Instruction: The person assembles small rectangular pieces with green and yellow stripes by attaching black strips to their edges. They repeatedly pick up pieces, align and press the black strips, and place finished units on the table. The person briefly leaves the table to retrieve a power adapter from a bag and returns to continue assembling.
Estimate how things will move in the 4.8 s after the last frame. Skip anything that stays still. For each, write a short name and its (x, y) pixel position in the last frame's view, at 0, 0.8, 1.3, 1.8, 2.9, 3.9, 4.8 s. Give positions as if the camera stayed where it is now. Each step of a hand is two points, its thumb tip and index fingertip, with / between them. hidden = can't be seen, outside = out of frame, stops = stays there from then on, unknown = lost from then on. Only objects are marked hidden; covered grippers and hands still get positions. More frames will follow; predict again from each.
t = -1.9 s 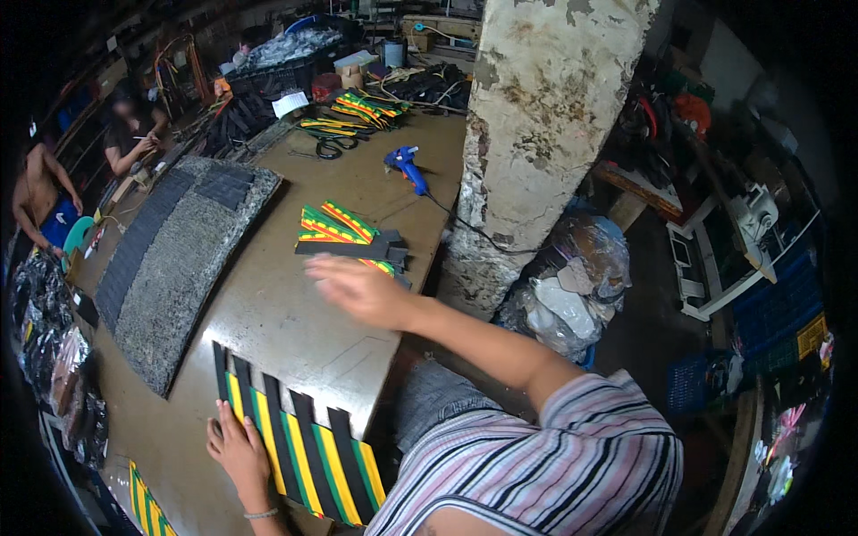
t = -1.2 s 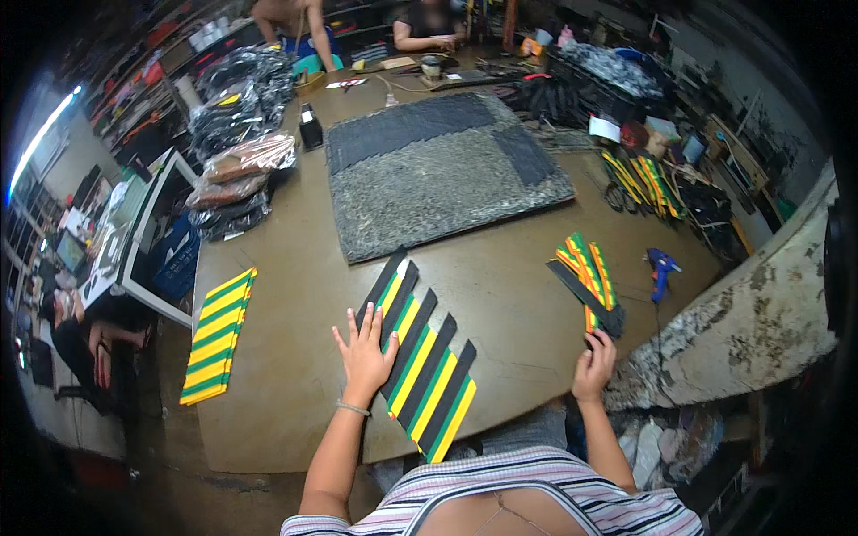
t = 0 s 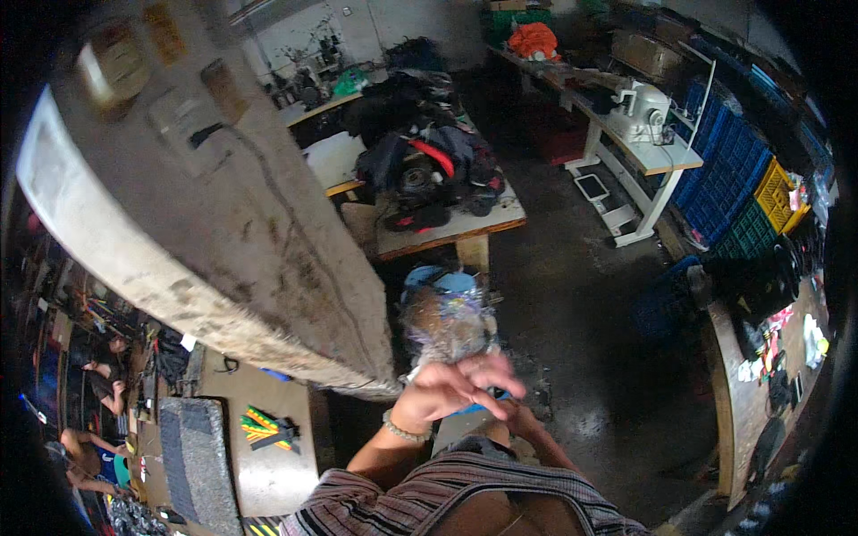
left hand: (443, 402)/(453, 399) (357, 181)/(346, 174) (411, 109)/(390, 103) (343, 72)/(324, 79) (368, 129)/(370, 139) (357, 147)/(355, 148) (362, 144)/(357, 143)
right hand: (502, 415)/(498, 405) (583, 244)/(579, 239) (484, 87)/(480, 89) (387, 69)/(380, 75) (384, 142)/(376, 144) (381, 134)/(374, 139) (373, 150)/(378, 155)

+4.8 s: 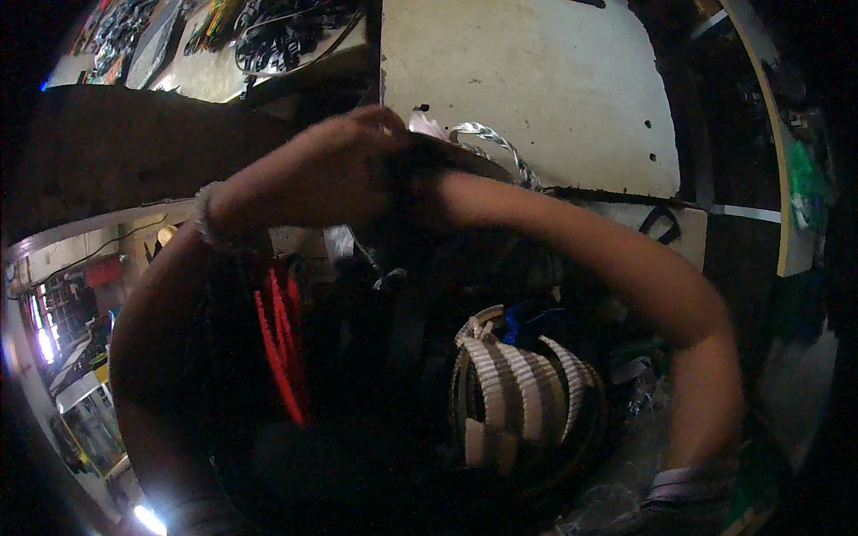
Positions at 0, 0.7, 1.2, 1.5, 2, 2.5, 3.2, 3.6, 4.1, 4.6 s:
white power adapter with cable: hidden hidden hidden hidden hidden outside outside outside (248, 514) (184, 422)
small shiny plastic bag: (449, 167) (486, 207) (520, 220) (544, 210) hidden hidden hidden hidden hidden hidden
left hand: (381, 187)/(411, 162) (373, 255)/(413, 244) (401, 220)/(452, 211) (389, 208)/(434, 193) (371, 140)/(412, 82) unknown
right hand: (414, 213)/(417, 220) (478, 286)/(471, 267) (492, 309)/(480, 275) (467, 275)/(457, 243) unknown

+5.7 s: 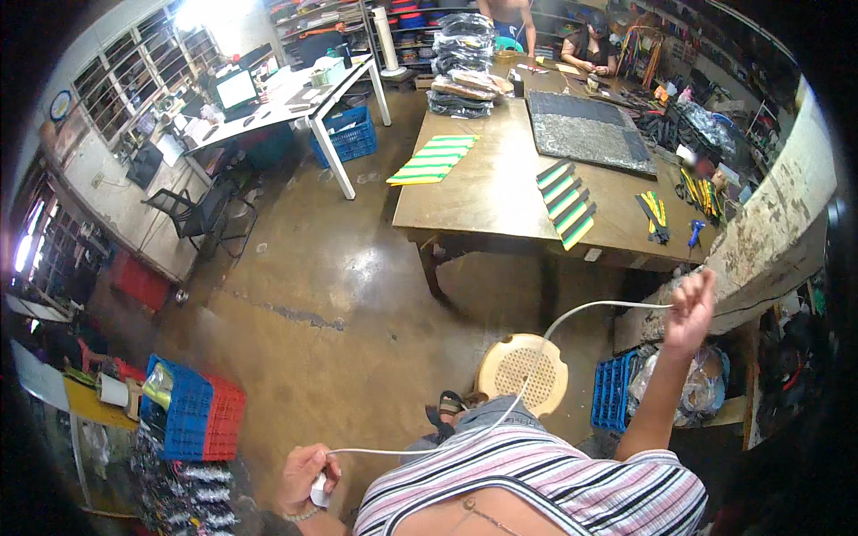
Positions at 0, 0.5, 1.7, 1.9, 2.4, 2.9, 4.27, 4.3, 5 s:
white power adapter with cable: (320, 490) (380, 211) (452, 84) (456, 95) (452, 96) (445, 117) stops
left hand: (314, 451)/(332, 471) (379, 178)/(384, 194) (445, 83)/(450, 85) (443, 85)/(447, 86) (445, 97)/(446, 96) (459, 212)/(465, 211) (566, 232)/(562, 210) (566, 231)/(562, 209) (557, 226)/(549, 215)
right hand: (704, 277)/(696, 279) (621, 151)/(613, 154) (461, 74)/(462, 71) (469, 83)/(473, 76) (500, 162)/(499, 171) (520, 269)/(525, 274) (558, 278)/(559, 287) (559, 277)/(560, 286) (577, 224)/(574, 205)

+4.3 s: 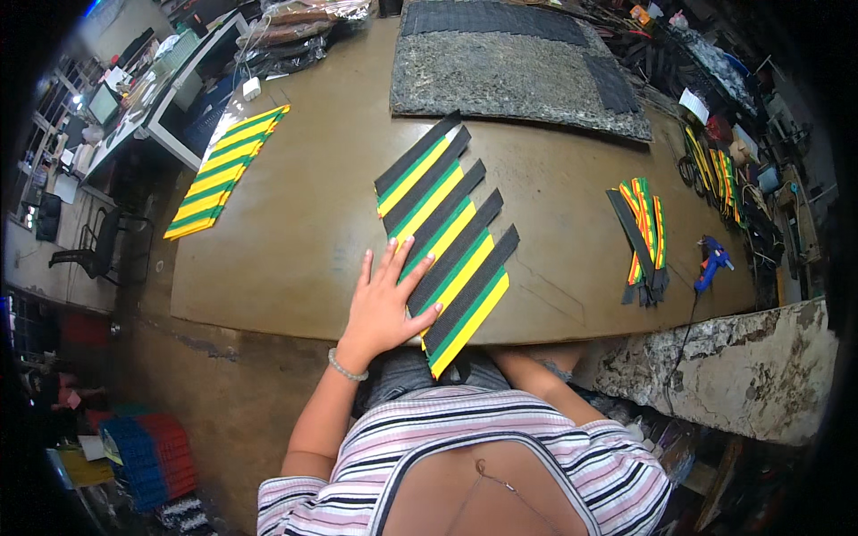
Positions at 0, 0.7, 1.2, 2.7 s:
green and yellow striped panel with black strips: (445, 241) (437, 245) (397, 219) (416, 205)
left hand: (436, 307)/(429, 256) (407, 307)/(395, 277) (419, 318)/(423, 282) (478, 235)/(503, 225)
right hand: (457, 330)/(464, 332) (468, 278)/(466, 233) (477, 115)/(472, 105) (569, 169)/(565, 164)

